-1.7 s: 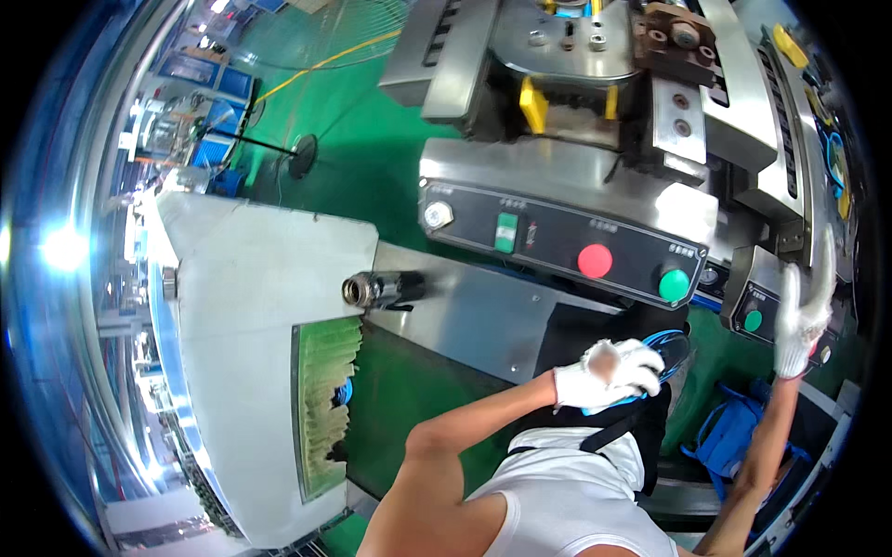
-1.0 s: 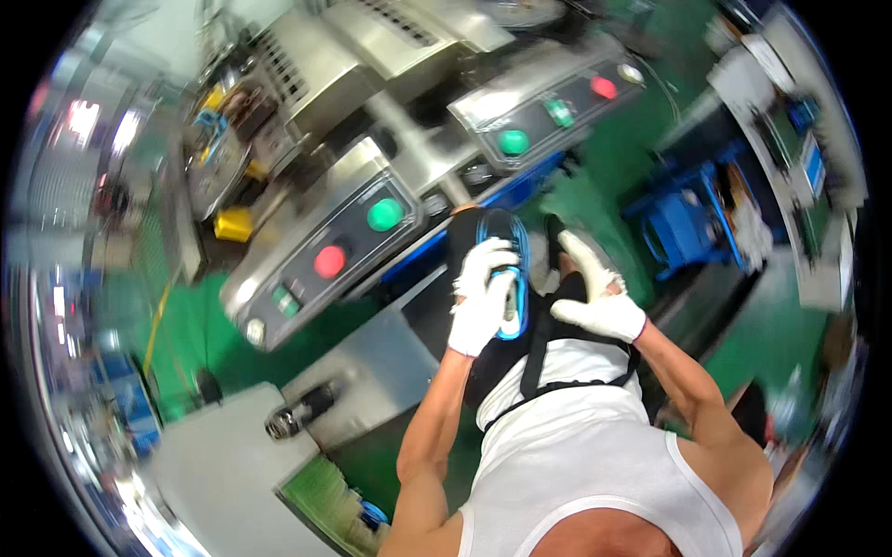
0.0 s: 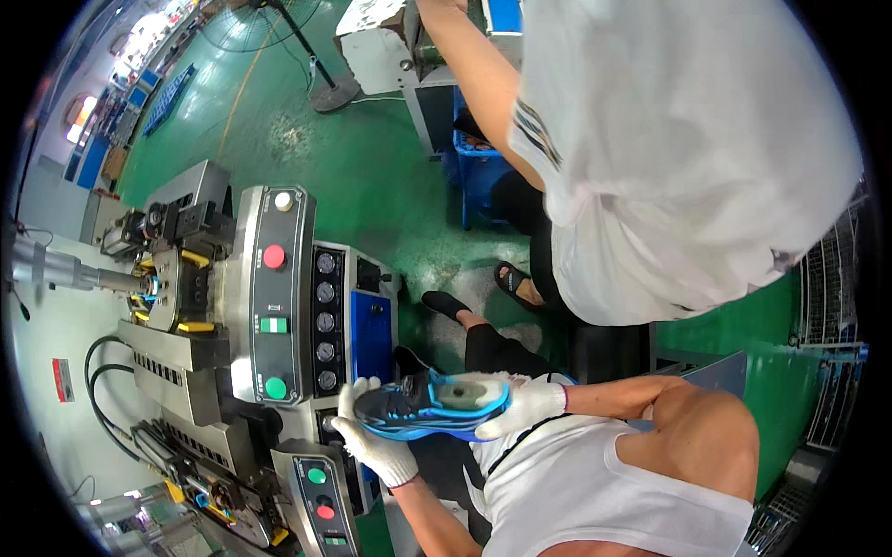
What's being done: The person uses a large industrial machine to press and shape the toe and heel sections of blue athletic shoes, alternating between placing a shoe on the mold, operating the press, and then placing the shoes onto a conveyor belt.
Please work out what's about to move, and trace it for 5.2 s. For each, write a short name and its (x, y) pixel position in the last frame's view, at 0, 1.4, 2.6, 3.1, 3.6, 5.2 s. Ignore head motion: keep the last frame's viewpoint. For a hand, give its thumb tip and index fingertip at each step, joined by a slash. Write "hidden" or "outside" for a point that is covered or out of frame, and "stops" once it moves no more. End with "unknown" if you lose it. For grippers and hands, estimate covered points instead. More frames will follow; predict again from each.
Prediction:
blue and black athletic shoe: (432, 407) (347, 488) (452, 290) (592, 29) hidden hidden
left hand: (338, 419)/(349, 386) (373, 444)/(377, 429) (372, 452)/(380, 429) (385, 431)/(390, 419) (391, 433)/(395, 421) outside
right hand: (476, 431)/(444, 387) (446, 455)/(423, 420) (501, 287)/(486, 257) (583, 18)/(601, 18) (577, 81)/(582, 77) (388, 394)/(366, 375)

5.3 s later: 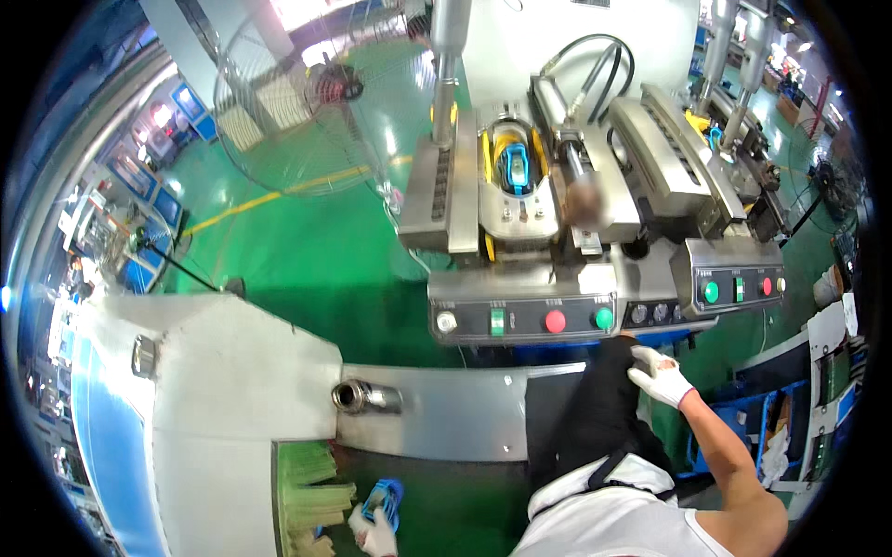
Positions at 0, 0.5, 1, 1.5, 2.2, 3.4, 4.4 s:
blue and black athletic shoe: (514, 164) (514, 164) (514, 164) (499, 171) (454, 303) (454, 425) (443, 420)
blue and black athletic shoe: (381, 507) (516, 445) (653, 376) (671, 384) (675, 326) (521, 147) (497, 137)
left hand: (371, 513)/(352, 512) (495, 464)/(494, 452) (541, 249)/(545, 213) (518, 162)/(484, 144) (431, 325)/(401, 299) (465, 451)/(444, 432) (462, 441)/(438, 426)
right hand: (629, 375)/(633, 351) (536, 470)/(525, 429) (633, 423)/(621, 397) (665, 432)/(655, 399) (670, 380)/(663, 351) (510, 141)/(526, 141) (502, 189)/(517, 151)

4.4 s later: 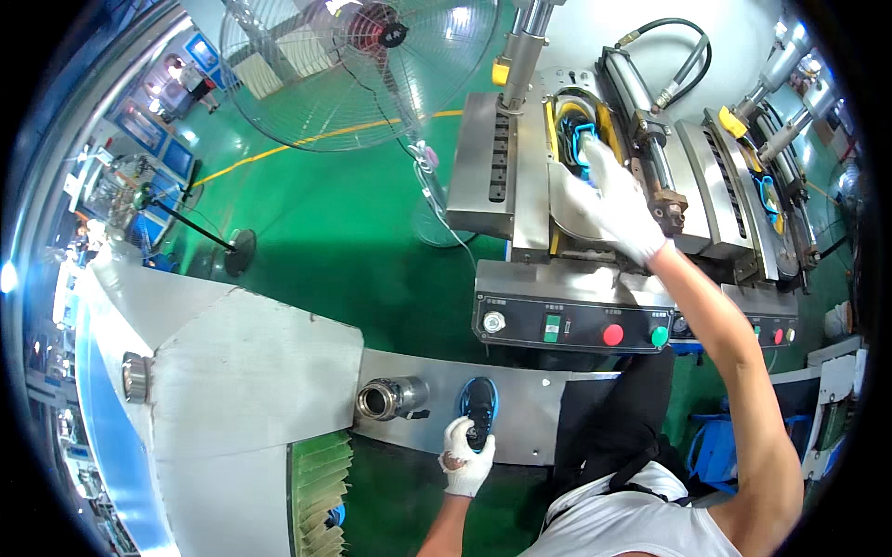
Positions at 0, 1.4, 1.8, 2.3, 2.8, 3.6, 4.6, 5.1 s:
blue and black athletic shoe: (478, 412) (770, 447) hidden hidden hidden hidden hidden hidden
blue and black athletic shoe: outside outside outside outside outside outside (444, 499) (670, 423)
left hand: (495, 436)/(474, 421) (742, 441)/(753, 412) (698, 465)/(717, 445) (648, 452)/(650, 436) (552, 435)/(548, 429) outside (429, 500)/(417, 497) (627, 439)/(635, 427)
right hand: (585, 194)/(603, 150) (707, 456)/(748, 442) unknown

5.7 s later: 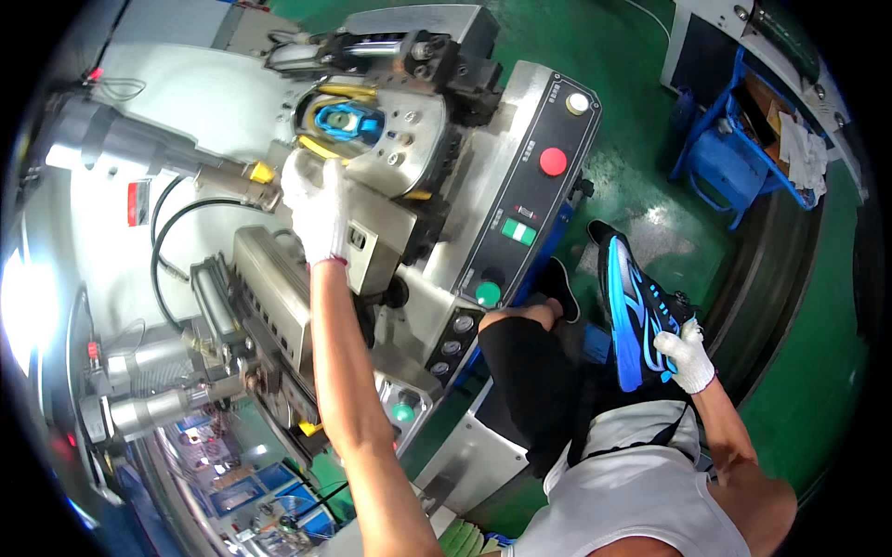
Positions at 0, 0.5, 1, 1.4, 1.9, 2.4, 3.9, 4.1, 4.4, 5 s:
blue and black athletic shoe: (346, 121) (339, 115) (392, 322) (509, 412) (501, 405) (492, 417) hidden hidden hidden hidden
blue and black athletic shoe: (641, 313) (652, 294) (619, 270) (318, 116) (354, 105) (265, 122) stops
left hand: (333, 164)/(296, 159) (303, 112)/(296, 105) (369, 343)/(361, 338) (517, 437)/(522, 426) (522, 433)/(526, 423) (515, 428)/(518, 418) (578, 416)/(584, 403) (539, 431)/(539, 415) (558, 425)/(560, 410) (508, 488)/(508, 486)
right hand: (653, 342)/(652, 305) (660, 339)/(665, 333) (649, 283)/(658, 244) (335, 118)/(359, 85) (348, 123)/(359, 92) (433, 330)/(385, 291) unknown

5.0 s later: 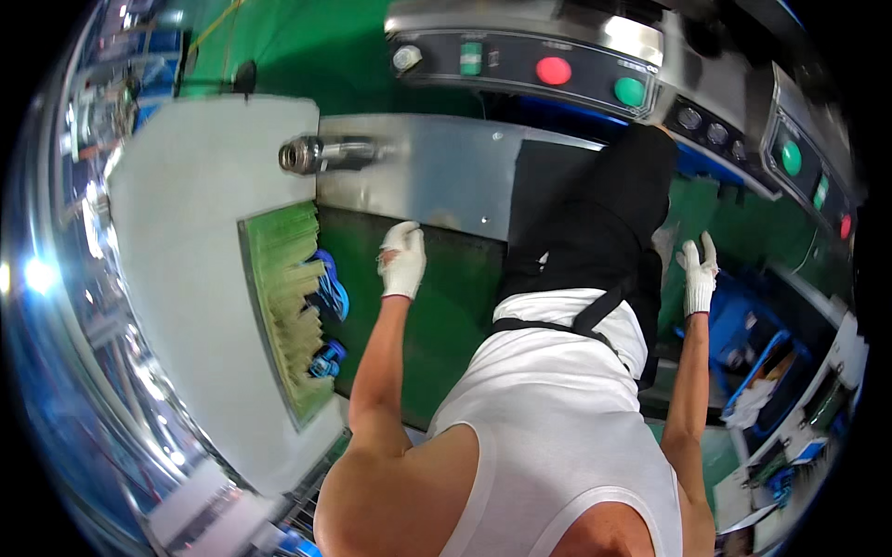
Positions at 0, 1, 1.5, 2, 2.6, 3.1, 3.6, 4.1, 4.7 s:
blue and black athletic shoe: outside outside outside outside outside (428, 179) (437, 171) (439, 165) (422, 184)
blue and black athletic shoe: (329, 285) (407, 263) (603, 204) (690, 262) (675, 224) (672, 53) outside outside outside
left hand: (416, 232)/(414, 228) (399, 267)/(391, 265) (561, 76)/(585, 35) outside unknown
right hand: (690, 244)/(705, 234) (607, 232)/(620, 181) (603, 241)/(612, 199) (669, 310)/(681, 268) (669, 267)/(676, 236) (686, 106)/(696, 78) outside outside (594, 138)/(602, 78)

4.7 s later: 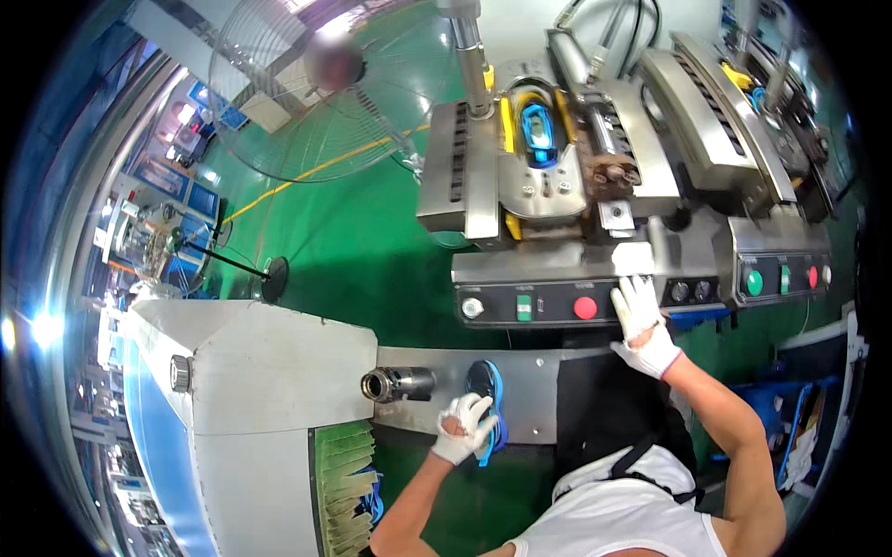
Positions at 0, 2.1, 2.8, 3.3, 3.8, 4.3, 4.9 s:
blue and black athletic shoe: hidden hidden outside (400, 556) (442, 501) (604, 403) (744, 409)
left hand: (495, 419)/(487, 403) (651, 404)/(654, 392) (405, 538)/(392, 551) outside (434, 508)/(424, 509) (572, 425)/(570, 412) (754, 206)/(754, 164)
right hand: (616, 341)/(617, 292) (821, 397)/(827, 396) (723, 379)/(732, 361) (742, 352)/(748, 339) (695, 362)/(700, 334) (592, 424)/(594, 402) (723, 440)/(714, 430)

